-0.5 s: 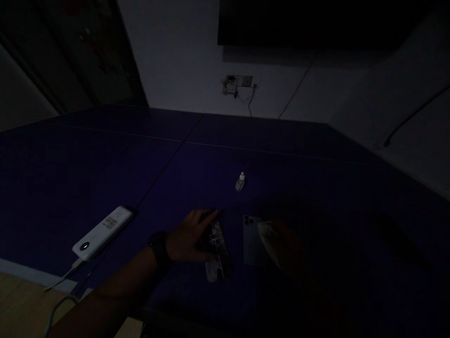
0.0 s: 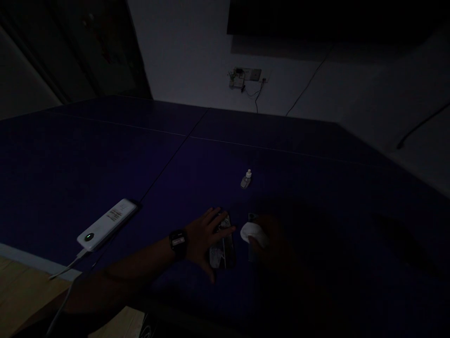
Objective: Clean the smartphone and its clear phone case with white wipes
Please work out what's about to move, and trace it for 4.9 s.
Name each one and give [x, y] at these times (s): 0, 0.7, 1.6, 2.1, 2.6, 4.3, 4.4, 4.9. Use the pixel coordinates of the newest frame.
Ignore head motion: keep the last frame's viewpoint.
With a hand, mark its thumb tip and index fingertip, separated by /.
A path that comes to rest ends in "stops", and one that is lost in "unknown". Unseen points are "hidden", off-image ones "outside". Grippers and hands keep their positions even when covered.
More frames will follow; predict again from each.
white wipe: [253, 234] [238, 217] [230, 214] [228, 217] [228, 218] hidden [227, 220] [227, 216]
left hand: [213, 290]/[235, 230] [212, 286]/[225, 214] [215, 280]/[224, 215] stops
right hand: [252, 234]/[250, 223] [237, 220]/[229, 215] [232, 216]/[229, 221] [231, 218]/[226, 221] [234, 223]/[225, 225] unknown

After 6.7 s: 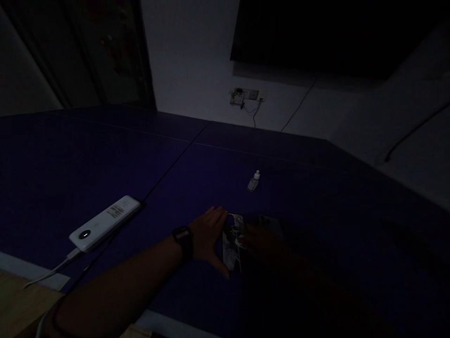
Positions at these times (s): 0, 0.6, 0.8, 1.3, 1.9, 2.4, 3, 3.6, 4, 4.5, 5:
white wipe: [240, 239] [239, 232] [238, 224] [238, 223] [229, 232] [231, 236] [228, 228] [235, 236] [229, 239] [225, 248] [235, 247]
right hand: [240, 238]/[236, 243] [243, 232]/[239, 238] [241, 225]/[239, 232] [241, 227]/[239, 233] [233, 232]/[230, 239] [233, 235]/[231, 241] [231, 231]/[228, 236] [236, 238]/[231, 241] [232, 245]/[227, 251] [229, 250]/[227, 254] [231, 250]/[229, 252]

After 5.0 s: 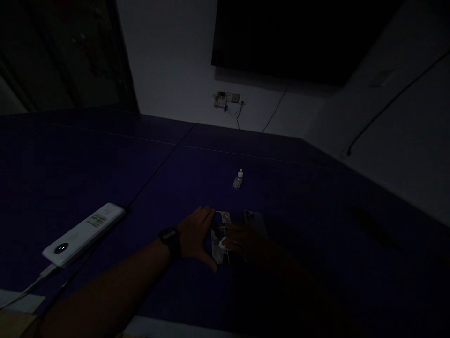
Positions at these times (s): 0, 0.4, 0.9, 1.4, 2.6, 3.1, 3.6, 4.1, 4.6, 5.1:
white wipe: [223, 243] [226, 235] [228, 231] [227, 227] [229, 229] [225, 226] [217, 236] [213, 244] [222, 245] [222, 236]
right hand: [219, 246]/[217, 249] [226, 237]/[223, 240] [229, 231]/[224, 234] [228, 228]/[225, 231] [226, 229]/[225, 234] [227, 226]/[224, 234] [221, 241]/[216, 244] [219, 243]/[216, 249] [221, 244]/[218, 247] [222, 238]/[218, 242]

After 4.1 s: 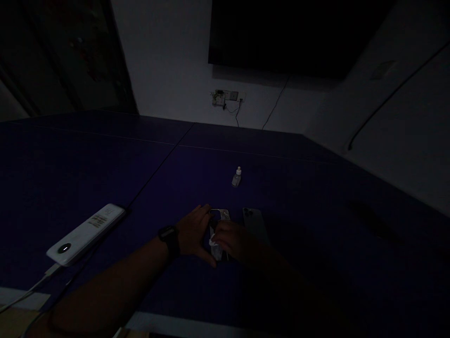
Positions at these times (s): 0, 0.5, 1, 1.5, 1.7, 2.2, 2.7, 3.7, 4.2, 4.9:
white wipe: [213, 241] [221, 242] [222, 233] [215, 236] [225, 244] [217, 244] [231, 248] [231, 230] [231, 239] [230, 224]
right hand: [219, 241]/[216, 246] [221, 241]/[217, 244] [221, 236]/[218, 240] [221, 239]/[218, 245] [221, 245]/[218, 250] [221, 249]/[218, 253] [231, 245]/[228, 251] [231, 235]/[230, 239] [231, 238]/[231, 241] [230, 224]/[229, 229]

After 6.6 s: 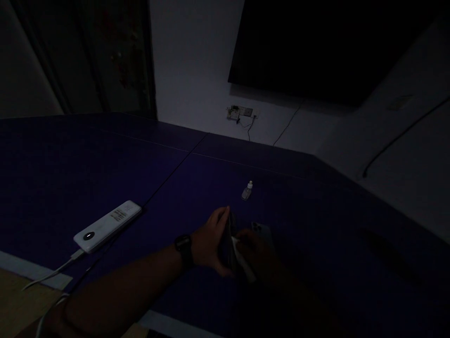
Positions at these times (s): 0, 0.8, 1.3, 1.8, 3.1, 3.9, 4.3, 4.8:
clear patterned phone case: [232, 246] [234, 257] [232, 257] [232, 257] [232, 256] [231, 254] [241, 255] [240, 245]
white wipe: [243, 259] [243, 250] [237, 272] [238, 265] [239, 271] [245, 273] [252, 250] [258, 229]
left hand: [232, 287]/[230, 207] [225, 306]/[235, 218] [227, 307]/[237, 219] [226, 306]/[238, 221] [225, 310]/[235, 219] [230, 302]/[238, 219] unknown
right hand: [236, 243]/[233, 242] [239, 239]/[234, 239] [237, 265]/[229, 266] [235, 260]/[230, 264] [235, 267]/[234, 272] [237, 280]/[233, 264] [237, 280]/[242, 232] [249, 232]/[242, 221]

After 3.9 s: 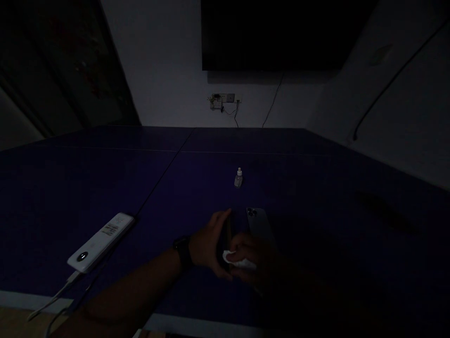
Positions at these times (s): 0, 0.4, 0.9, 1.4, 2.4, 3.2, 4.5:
clear patterned phone case: [226, 244] [230, 244] [232, 234] stops
white wipe: [238, 260] [240, 237] [245, 215] [241, 216] [235, 239] [234, 234] [234, 219]
right hand: [232, 268]/[226, 254] [231, 268]/[226, 222] [236, 220]/[229, 211] [236, 221]/[227, 220] [237, 238]/[228, 235] [238, 235]/[227, 232] [235, 218]/[227, 220]

